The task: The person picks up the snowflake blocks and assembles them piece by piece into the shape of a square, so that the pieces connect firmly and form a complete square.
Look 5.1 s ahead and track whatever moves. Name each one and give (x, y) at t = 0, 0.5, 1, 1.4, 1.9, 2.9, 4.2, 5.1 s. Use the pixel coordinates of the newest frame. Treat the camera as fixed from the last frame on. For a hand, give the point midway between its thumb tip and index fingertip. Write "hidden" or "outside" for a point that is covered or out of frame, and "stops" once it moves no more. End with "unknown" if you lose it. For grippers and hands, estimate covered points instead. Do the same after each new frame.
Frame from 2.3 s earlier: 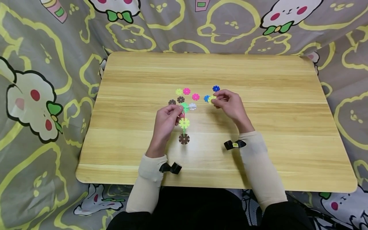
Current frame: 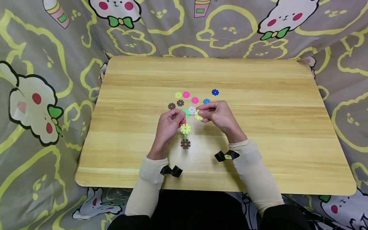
multicolored snowflake block chain: (185, 128) (184, 126) (180, 124) stops
yellow snowflake block: (199, 115) (196, 111) (195, 108) (194, 109) (194, 110) (196, 111) (192, 108) (193, 108)
left hand: (185, 114) (183, 112) (180, 110) (179, 111) (179, 111) (181, 112) (177, 110) (179, 111)
right hand: (198, 112) (196, 108) (201, 102) (204, 101) (208, 101) (208, 103) (206, 106) (205, 107)

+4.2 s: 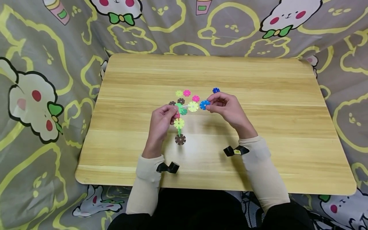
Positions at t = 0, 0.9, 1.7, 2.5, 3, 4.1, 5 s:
multicolored snowflake block chain: (179, 123) (181, 124) (181, 124) (181, 125) (183, 129) (187, 130) (187, 130)
yellow snowflake block: (193, 107) (194, 107) (195, 108) (195, 110) (194, 110) (183, 109) (181, 111)
light blue snowflake block: (205, 105) (203, 105) (204, 107) (203, 108) (201, 107) (184, 101) (180, 101)
right hand: (207, 104) (206, 105) (206, 107) (205, 108) (204, 108) (209, 100) (217, 89)

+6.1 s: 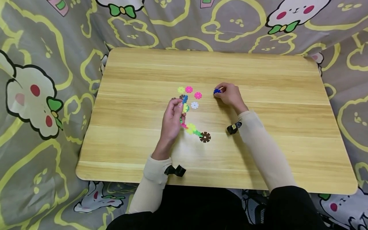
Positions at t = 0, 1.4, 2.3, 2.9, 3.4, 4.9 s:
multicolored snowflake block chain: (190, 128) (194, 133) (192, 136) (191, 135) (189, 134) (188, 133)
yellow snowflake block: (185, 108) (191, 113) (190, 116) (188, 115) (185, 114) (184, 114)
light blue snowflake block: (185, 99) (193, 105) (191, 108) (189, 108) (187, 107) (185, 106)
dark blue snowflake block: (217, 91) (198, 98) (195, 101) (194, 102) (191, 100) (189, 99)
left hand: (183, 102) (190, 106) (189, 108) (189, 108) (185, 107) (182, 106)
right hand: (216, 91) (197, 94) (194, 99) (194, 99) (197, 92) (195, 107)

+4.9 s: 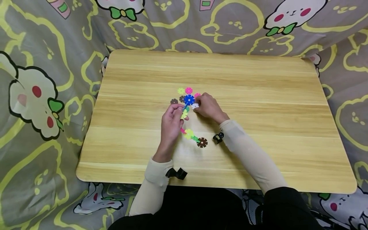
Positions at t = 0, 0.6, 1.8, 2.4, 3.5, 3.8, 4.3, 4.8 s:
multicolored snowflake block chain: (189, 134) (190, 134) (190, 133) (191, 133) (197, 138) (197, 139) (194, 136) (191, 135)
dark blue snowflake block: (189, 100) (189, 100) (190, 99) (190, 100) (189, 105) (190, 105) (186, 103) (181, 103)
white snowflake block: (195, 106) (197, 108) (202, 102) (199, 103) (196, 107) (196, 107) (192, 105) (189, 104)
right hand: (195, 108) (196, 109) (203, 102) (200, 104) (198, 108) (198, 108) (194, 106) (202, 99)

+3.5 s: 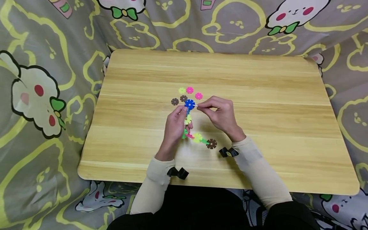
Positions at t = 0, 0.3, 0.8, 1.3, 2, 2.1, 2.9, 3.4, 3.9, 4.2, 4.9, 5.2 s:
multicolored snowflake block chain: (197, 137) (197, 139) (194, 136) (191, 135) (190, 134) (190, 134) (191, 134) stops
yellow snowflake block: (188, 119) (189, 119) (185, 118) (181, 117) (179, 116) (180, 116) stops
light blue snowflake block: (188, 111) (189, 112) (185, 110) (180, 110) (179, 108) (179, 108) stops
dark blue snowflake block: (190, 104) (191, 105) (186, 102) (182, 102) (180, 101) (180, 101) (180, 101) stops
white snowflake block: (196, 106) (196, 107) (193, 104) (189, 103) (187, 102) (188, 102) (188, 102) stops
pink snowflake block: (198, 96) (198, 96) (198, 96) (198, 96) (198, 96) (198, 96) (198, 96) (201, 97) (204, 98) (203, 100) (199, 103) (199, 103)
left hand: (190, 108) (190, 108) (186, 106) (181, 106) (178, 105) (179, 105) (179, 104) (179, 104) (180, 103) stops
right hand: (199, 107) (198, 107) (194, 105) (202, 99) (202, 95) (202, 95) (198, 96) (200, 97) (204, 96) (204, 97) (200, 100) (199, 100)

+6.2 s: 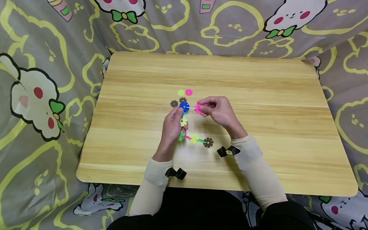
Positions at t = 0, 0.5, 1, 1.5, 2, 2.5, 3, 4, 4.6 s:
multicolored snowflake block chain: (194, 138) (193, 138) (195, 139) (194, 138) (190, 137) stops
yellow snowflake block: (184, 121) (183, 121) (184, 122) (183, 121) (179, 120) (174, 119) stops
light blue snowflake block: (183, 114) (182, 114) (183, 115) (183, 114) (179, 113) (173, 112) stops
dark blue snowflake block: (184, 107) (182, 106) (183, 107) (184, 106) (180, 105) (174, 104) stops
white snowflake block: (191, 108) (190, 107) (191, 108) (191, 107) (187, 106) (181, 104) stops
pink snowflake block: (199, 109) (197, 107) (197, 109) (198, 108) (195, 107) (189, 105) stops
dark green snowflake block: (186, 112) (186, 112) (186, 112) (186, 112) (186, 112) (186, 112) (186, 112) (185, 110) (200, 106)
left hand: (184, 108) (183, 108) (184, 108) (184, 107) (180, 108) (173, 107) stops
right hand: (199, 106) (196, 105) (196, 106) (197, 105) (199, 98) (203, 99) (194, 105) (189, 112) (200, 106)

